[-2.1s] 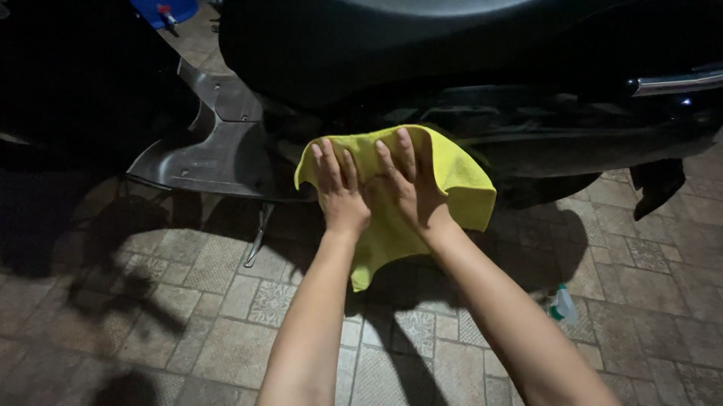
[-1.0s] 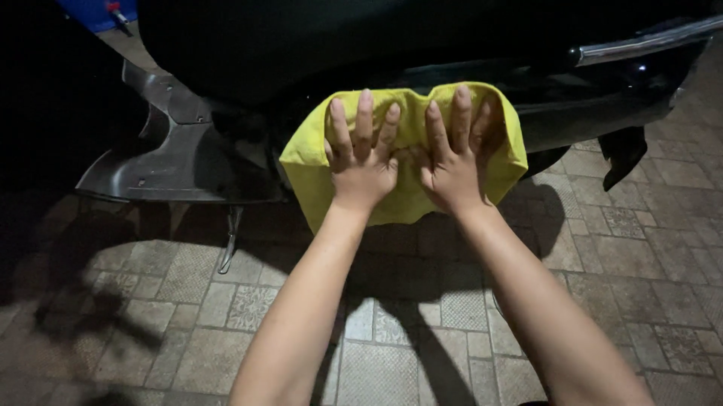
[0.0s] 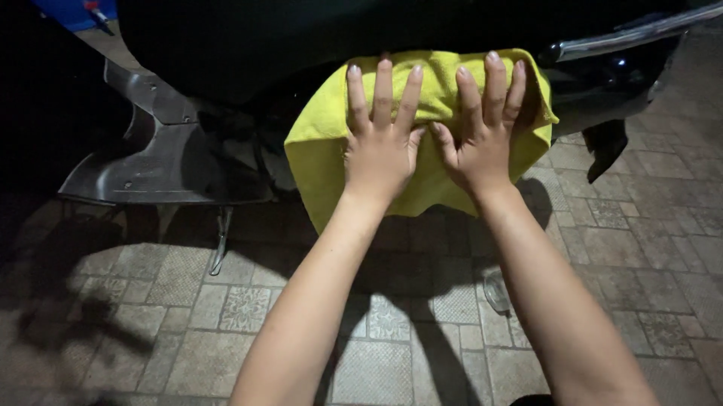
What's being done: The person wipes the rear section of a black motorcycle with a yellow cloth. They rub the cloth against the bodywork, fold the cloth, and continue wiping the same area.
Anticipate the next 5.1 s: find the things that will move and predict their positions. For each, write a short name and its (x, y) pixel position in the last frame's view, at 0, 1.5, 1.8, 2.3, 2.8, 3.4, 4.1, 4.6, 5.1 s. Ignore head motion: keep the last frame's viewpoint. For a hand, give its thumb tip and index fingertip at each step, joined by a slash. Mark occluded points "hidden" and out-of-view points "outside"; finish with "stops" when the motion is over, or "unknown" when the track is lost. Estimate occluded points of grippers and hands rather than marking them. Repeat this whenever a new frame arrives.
yellow cloth: (423, 135) (505, 145) (515, 144) (485, 156) (511, 144) (535, 156) (494, 157) (514, 147) (534, 159)
left hand: (420, 130)/(418, 77) (513, 138)/(502, 102) (516, 145)/(517, 105) (481, 162)/(505, 120) (504, 135)/(512, 85) (527, 153)/(582, 130) (493, 143)/(518, 100) (503, 151)/(502, 115) (506, 155)/(529, 140)
right hand: (434, 127)/(462, 77) (516, 120)/(567, 60) (532, 111)/(609, 65) (482, 139)/(558, 97) (535, 104)/(583, 60) (564, 121)/(625, 93) (491, 141)/(548, 100) (538, 113)/(589, 70) (583, 113)/(639, 86)

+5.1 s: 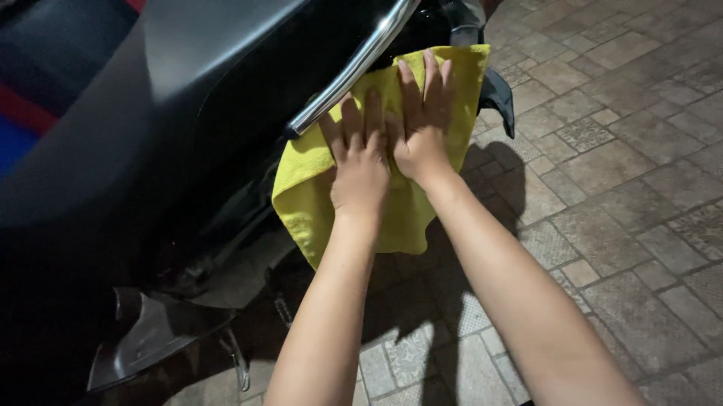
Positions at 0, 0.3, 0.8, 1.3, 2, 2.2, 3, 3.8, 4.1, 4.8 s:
yellow cloth: (384, 158) (390, 155) (367, 178) (328, 190) (356, 154) (364, 152) (382, 156) (361, 160) (380, 154) (363, 174)
left hand: (366, 163)/(384, 136) (399, 166)/(409, 110) (331, 174)/(358, 143) (320, 189)/(288, 147) (352, 147)/(324, 118) (361, 161)/(349, 139) (376, 162)/(383, 134) (359, 151)/(336, 116) (365, 155)/(378, 112) (350, 167)/(359, 130)
right hand: (388, 102)/(406, 60) (401, 113)/(429, 71) (373, 147)/(405, 95) (333, 180)/(335, 116) (353, 122)/(366, 63) (366, 116)/(381, 62) (391, 124)/(414, 76) (351, 127)/(361, 76) (377, 115)/(382, 63) (364, 142)/(392, 94)

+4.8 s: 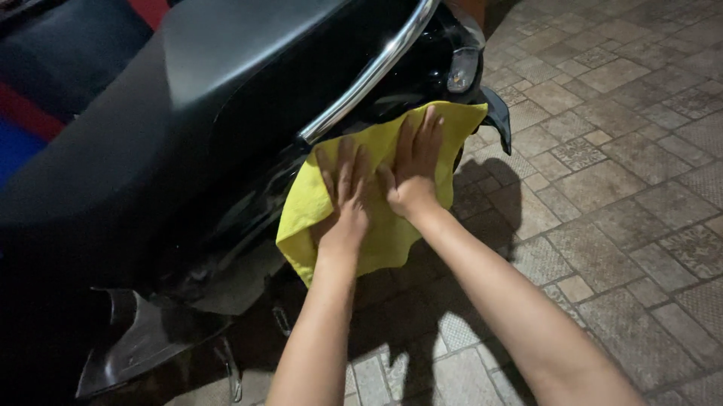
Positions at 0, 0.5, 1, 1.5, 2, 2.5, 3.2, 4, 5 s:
yellow cloth: (375, 192) (328, 209) (324, 198) (358, 183) (332, 207) (283, 238) (248, 232) (288, 220) (225, 236)
left hand: (364, 185)/(375, 150) (325, 203)/(300, 173) (314, 195)/(287, 160) (356, 184)/(333, 145) (327, 197)/(311, 166) (271, 233)/(248, 206) (235, 231)/(201, 205) (278, 213)/(239, 194) (210, 237)/(161, 217)
right hand: (377, 160)/(407, 116) (328, 202)/(349, 146) (323, 182)/(331, 128) (357, 166)/(363, 114) (333, 185)/(350, 133) (285, 218)/(282, 170) (252, 218)/(236, 173) (293, 199)/(285, 156) (220, 225)/(202, 177)

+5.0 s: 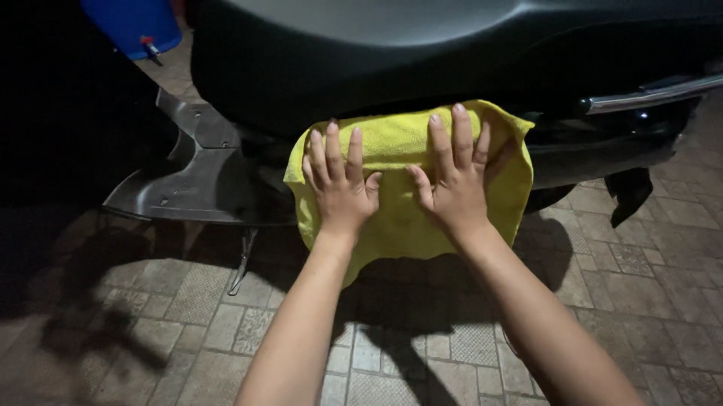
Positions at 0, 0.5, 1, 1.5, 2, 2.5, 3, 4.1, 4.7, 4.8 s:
yellow cloth: (404, 183) (446, 182) (419, 208) (388, 211) (397, 188) (432, 191) (396, 204) (461, 183) (518, 189) (520, 191)
left hand: (382, 174)/(359, 130) (435, 174)/(415, 130) (414, 198)/(410, 167) (370, 194)/(349, 165) (373, 181)/(348, 134) (422, 177)/(422, 144) (389, 189)/(385, 161) (456, 168)/(446, 123) (518, 170)/(534, 127) (526, 170)/(543, 124)
right hand: (407, 170)/(431, 119) (455, 168)/(489, 123) (427, 203)/(456, 159) (394, 194)/(414, 159) (396, 173)/(419, 125) (437, 176)/(476, 129) (406, 195)/(411, 159) (466, 165)/(484, 122) (532, 168)/(550, 142) (543, 171)/(556, 151)

